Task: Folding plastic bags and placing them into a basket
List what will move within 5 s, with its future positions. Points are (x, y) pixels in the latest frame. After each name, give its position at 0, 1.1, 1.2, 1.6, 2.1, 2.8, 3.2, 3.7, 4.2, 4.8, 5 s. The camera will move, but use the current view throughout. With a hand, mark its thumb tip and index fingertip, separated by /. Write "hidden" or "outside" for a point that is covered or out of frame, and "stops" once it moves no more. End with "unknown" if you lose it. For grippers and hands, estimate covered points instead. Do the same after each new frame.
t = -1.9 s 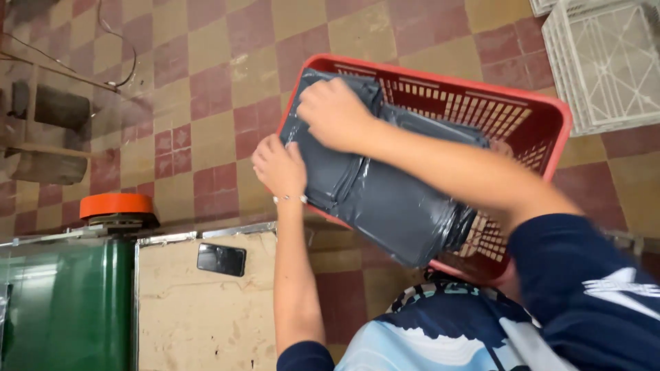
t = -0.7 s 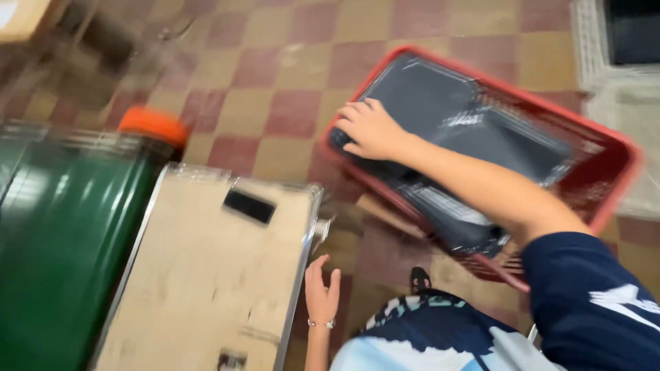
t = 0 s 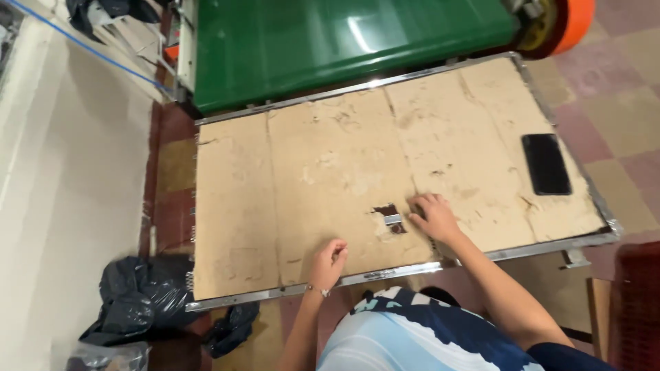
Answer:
narrow dark gray plastic bag: hidden (263, 4) (263, 4) (263, 67) (240, 156) (290, 155) (280, 155) (281, 153) (285, 145) (274, 162) (283, 180)
wide dark gray plastic bag: hidden outside outside (419, 57) (439, 128) stops
left hand: (347, 250)/(347, 244) (286, 105)/(291, 108) (279, 103)/(286, 106) (263, 149)/(270, 159) (225, 281)/(224, 279) (235, 186)/(219, 186) (242, 239)/(240, 247) (303, 185)/(289, 169) (317, 174)/(310, 159) (211, 162)/(244, 170) (238, 188)/(240, 188)
right hand: (409, 215)/(409, 201) (411, 75)/(403, 78) (412, 69)/(402, 74) (426, 139)/(426, 142) (325, 190)/(322, 187) (347, 152)/(351, 152) (358, 177)/(363, 174) (352, 149)/(363, 142) (324, 102)/(333, 101) (339, 155)/(337, 152) (361, 199)/(352, 197)

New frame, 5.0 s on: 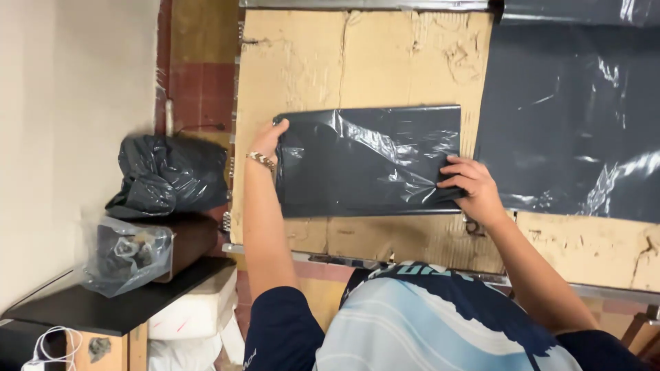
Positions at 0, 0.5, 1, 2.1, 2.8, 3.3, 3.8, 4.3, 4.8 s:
narrow dark gray plastic bag: (369, 161) (365, 171) (368, 163) (393, 175) (353, 178) stops
wide dark gray plastic bag: (572, 113) (572, 113) (572, 113) (572, 113) (590, 128) (620, 146) (653, 278) (525, 141) (529, 139)
left hand: (288, 120)/(289, 118) (377, 150)/(368, 122) (313, 217)/(309, 206) (338, 160)/(326, 159) (496, 184)/(517, 147) (596, 239)/(599, 238) outside (482, 81)/(464, 81) (497, 79)/(487, 64)
right hand: (448, 189)/(440, 187) (360, 171)/(366, 132) (370, 198)/(372, 162) (429, 206)/(428, 206) (533, 186)/(543, 185) (543, 273)/(551, 263) outside (649, 100)/outside (640, 93)/outside

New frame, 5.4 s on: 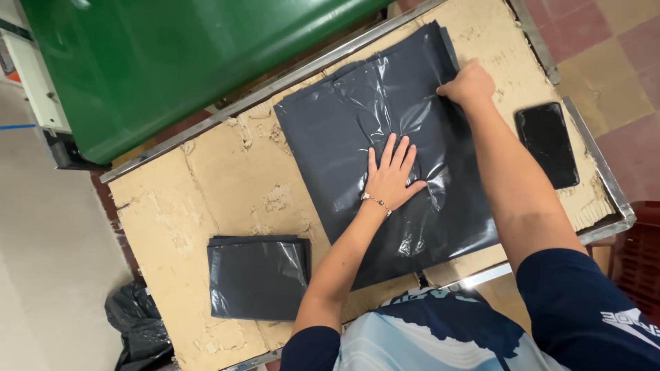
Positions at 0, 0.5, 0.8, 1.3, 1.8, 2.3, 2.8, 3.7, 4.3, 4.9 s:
narrow dark gray plastic bag: (258, 277) (258, 277) (258, 277) (258, 277) (258, 277) (258, 277) (258, 277) (266, 290) outside outside
wide dark gray plastic bag: (387, 157) (389, 160) (411, 202) (412, 211) (423, 211) (472, 208) (485, 223) (277, 248) (397, 354) outside
left hand: (426, 183)/(413, 147) (415, 174)/(410, 158) (309, 168)/(358, 161) (324, 215)/(313, 204) (391, 292)/(385, 289) (413, 181)/(416, 194) (438, 235)/(428, 227) (237, 259)/(222, 254) outside outside
right hand: (436, 91)/(465, 75) (432, 77)/(443, 66) (471, 129)/(473, 122) (513, 223)/(496, 218) (409, 293)/(397, 263) (493, 256)/(484, 257) (493, 255)/(496, 247) (294, 302)/(308, 276) outside outside

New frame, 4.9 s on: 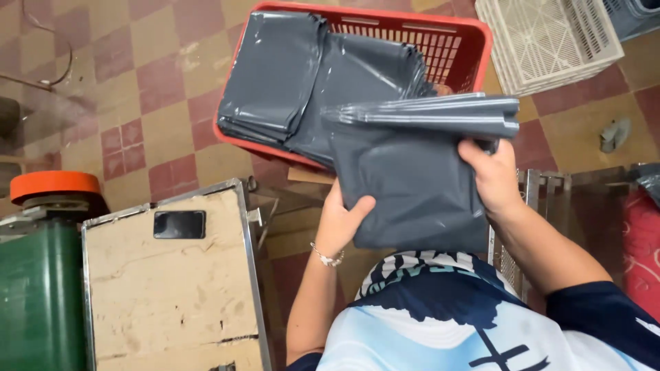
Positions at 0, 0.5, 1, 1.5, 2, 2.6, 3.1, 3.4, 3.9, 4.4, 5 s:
narrow dark gray plastic bag: (412, 188) (360, 147) hidden hidden hidden hidden hidden hidden hidden hidden hidden
wide dark gray plastic bag: (423, 116) (350, 91) (357, 102) (366, 103) (366, 103) hidden hidden hidden hidden hidden hidden
wide dark gray plastic bag: hidden hidden hidden hidden hidden hidden hidden hidden outside (49, 368) (127, 332)
left hand: (372, 197)/(352, 166) (322, 82)/(305, 58) (376, 82)/(350, 57) (348, 168)/(327, 136) outside outside outside outside outside outside outside
right hand: (455, 144)/(461, 130) (385, 59)/(396, 63) (414, 36)/(422, 34) (430, 78)/(438, 69) (245, 295)/(243, 294) (216, 346)/(206, 333) (181, 340)/(180, 332) (132, 350)/(133, 344) (79, 357)/(86, 359) outside/(178, 367) outside

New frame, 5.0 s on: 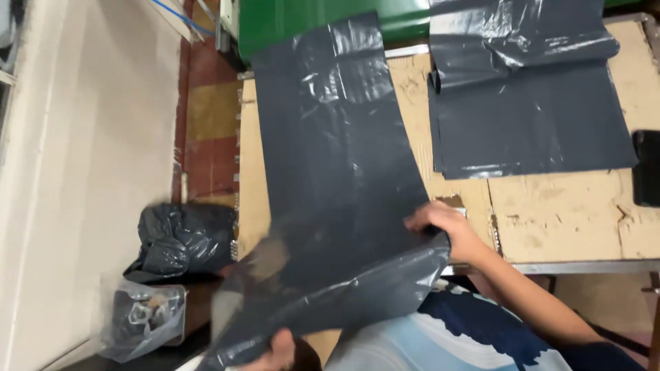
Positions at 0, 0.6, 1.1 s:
narrow dark gray plastic bag: (335, 196) (339, 137) (339, 135)
left hand: (285, 318)/(289, 323) (298, 207)/(282, 216) (323, 193)/(306, 186)
right hand: (418, 238)/(416, 231) (400, 144)/(414, 133) (416, 163)/(428, 148)

